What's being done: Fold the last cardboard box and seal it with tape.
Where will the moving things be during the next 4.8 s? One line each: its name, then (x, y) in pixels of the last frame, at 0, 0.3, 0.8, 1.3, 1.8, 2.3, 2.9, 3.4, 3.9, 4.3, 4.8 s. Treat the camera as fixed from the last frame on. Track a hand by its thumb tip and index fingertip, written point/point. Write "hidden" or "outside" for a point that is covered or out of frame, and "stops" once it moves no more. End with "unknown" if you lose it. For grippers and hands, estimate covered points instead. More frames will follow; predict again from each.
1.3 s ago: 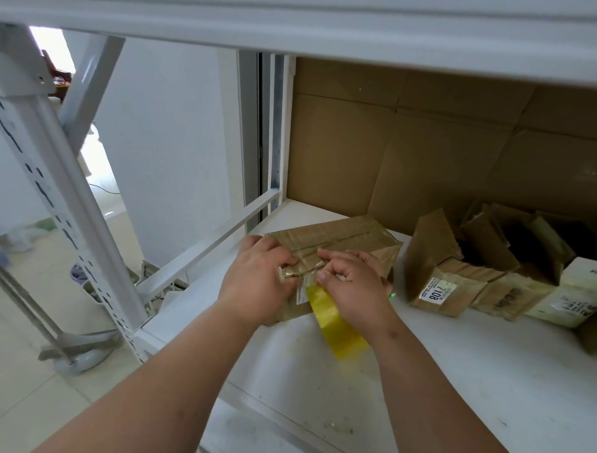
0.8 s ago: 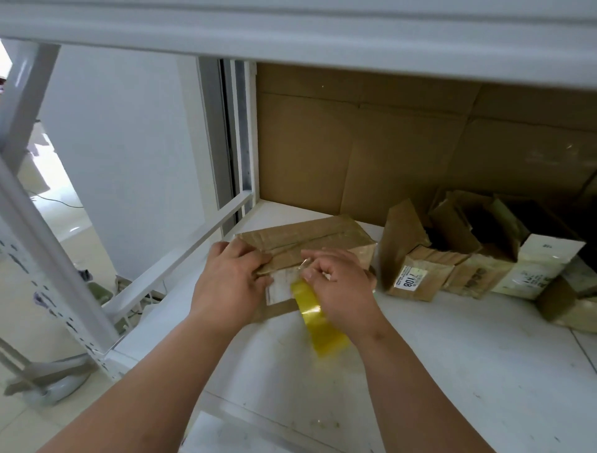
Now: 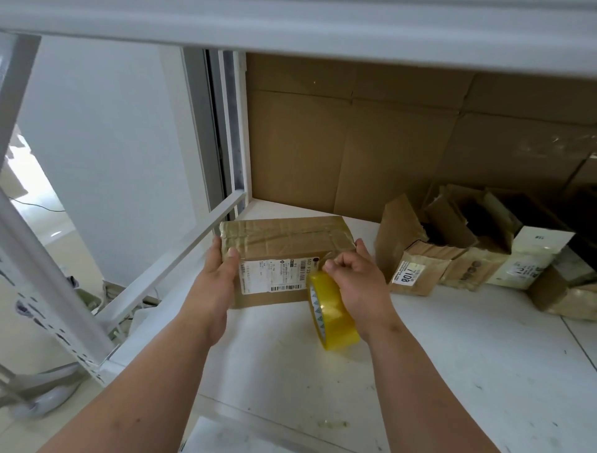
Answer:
taped brown cardboard box: (285, 260) (286, 261) (283, 257) (269, 265) (285, 264) (295, 272) (295, 272) (296, 272) (292, 268) (290, 232) (272, 267)
yellow tape roll: (332, 311) (335, 311) (338, 321) (334, 348) (356, 345) (394, 359) (444, 351) (471, 353) (459, 360) stops
left hand: (235, 247)/(226, 230) (237, 255)/(249, 240) (226, 276)/(219, 239) (200, 268)/(188, 248) (226, 268)/(219, 253) (391, 313)/(387, 305) (409, 299)/(422, 306) (352, 287)/(348, 260) (233, 265)/(237, 266) (224, 247)/(214, 235) (243, 255)/(233, 261)
right hand: (327, 261)/(330, 277) (330, 260)/(330, 275) (335, 268)/(331, 274) (331, 295)/(330, 305) (354, 292)/(350, 305) (387, 302)/(382, 314) (432, 326)/(444, 283) (426, 360)/(425, 333) (352, 274)/(361, 255) (344, 260)/(354, 241) (303, 290)/(318, 274)

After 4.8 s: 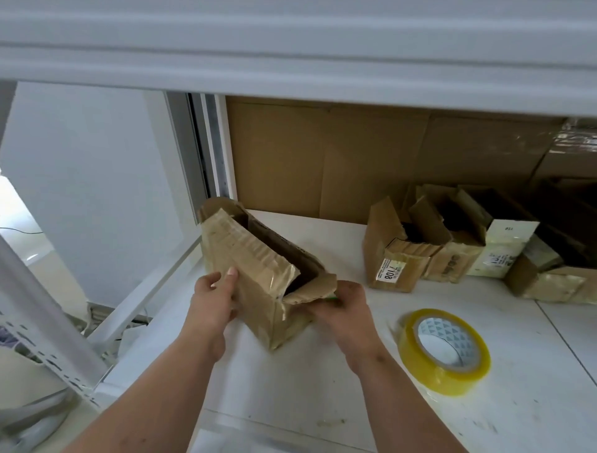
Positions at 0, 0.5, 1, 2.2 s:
taped brown cardboard box: (263, 276) (283, 255) (333, 224) (344, 221)
small open cardboard box labeled 7108: (396, 248) (396, 248) (396, 248) (398, 234)
left hand: (233, 266)/(224, 272) (276, 259)/(263, 251) (311, 263)/(316, 223) (332, 259)/(320, 231)
right hand: (295, 296)/(307, 278) (301, 284)/(310, 272) (348, 266)/(348, 232) (376, 261)/(388, 244)

